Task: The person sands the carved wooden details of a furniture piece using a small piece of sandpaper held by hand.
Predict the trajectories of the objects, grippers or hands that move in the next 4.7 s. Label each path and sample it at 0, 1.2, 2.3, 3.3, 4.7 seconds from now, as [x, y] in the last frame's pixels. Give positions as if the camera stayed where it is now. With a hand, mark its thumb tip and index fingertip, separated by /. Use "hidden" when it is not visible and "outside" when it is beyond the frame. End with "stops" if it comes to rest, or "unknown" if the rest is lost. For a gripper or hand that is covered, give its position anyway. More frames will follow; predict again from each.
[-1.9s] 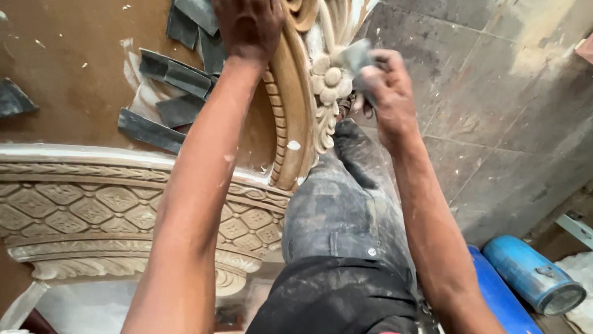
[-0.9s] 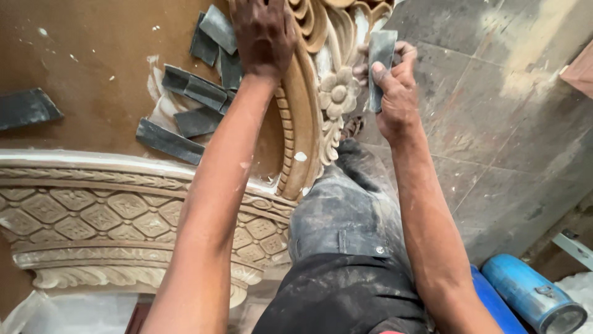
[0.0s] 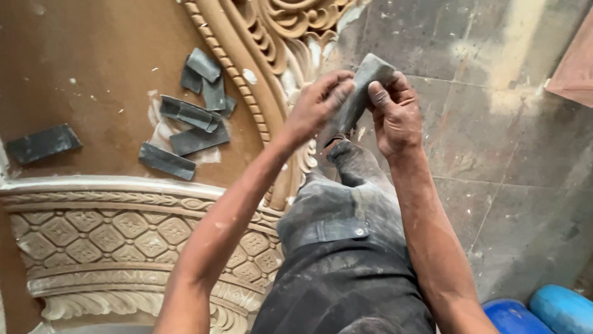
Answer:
folded grey sandpaper piece: [359, 91] [432, 130] [468, 152] [398, 128] [360, 131]
left hand: [345, 86]/[346, 81] [439, 133]/[437, 125] [489, 135]/[487, 141] [390, 108]/[394, 99] [328, 144]/[343, 90]
right hand: [375, 85]/[377, 74] [442, 127]/[447, 125] [484, 152]/[496, 146] [508, 68]/[496, 63] [380, 133]/[374, 131]

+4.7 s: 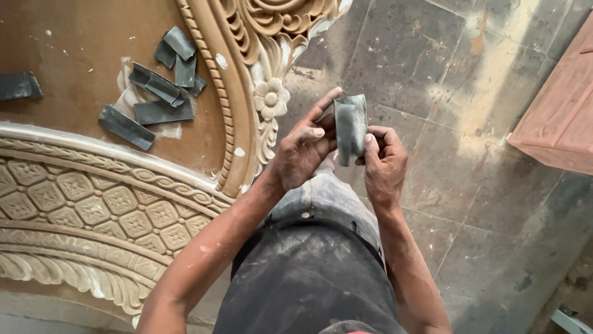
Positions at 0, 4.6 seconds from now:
folded grey sandpaper piece: [350, 129] [274, 51]
right hand: [368, 134]/[364, 132] [268, 45]/[271, 44]

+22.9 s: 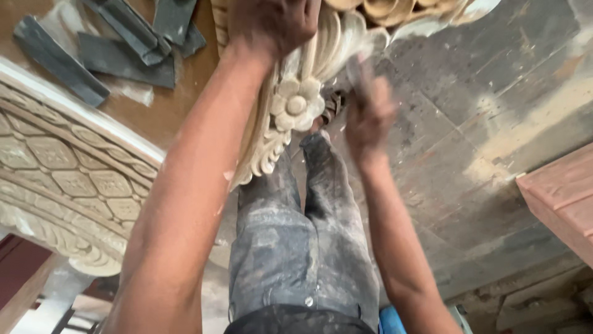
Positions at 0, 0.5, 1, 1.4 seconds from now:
folded grey sandpaper piece: [361, 79] [355, 107] [351, 35] [369, 40]
right hand: [352, 77]/[351, 57] [346, 116]/[356, 86] [352, 52]/[338, 21] [371, 48]/[363, 34]

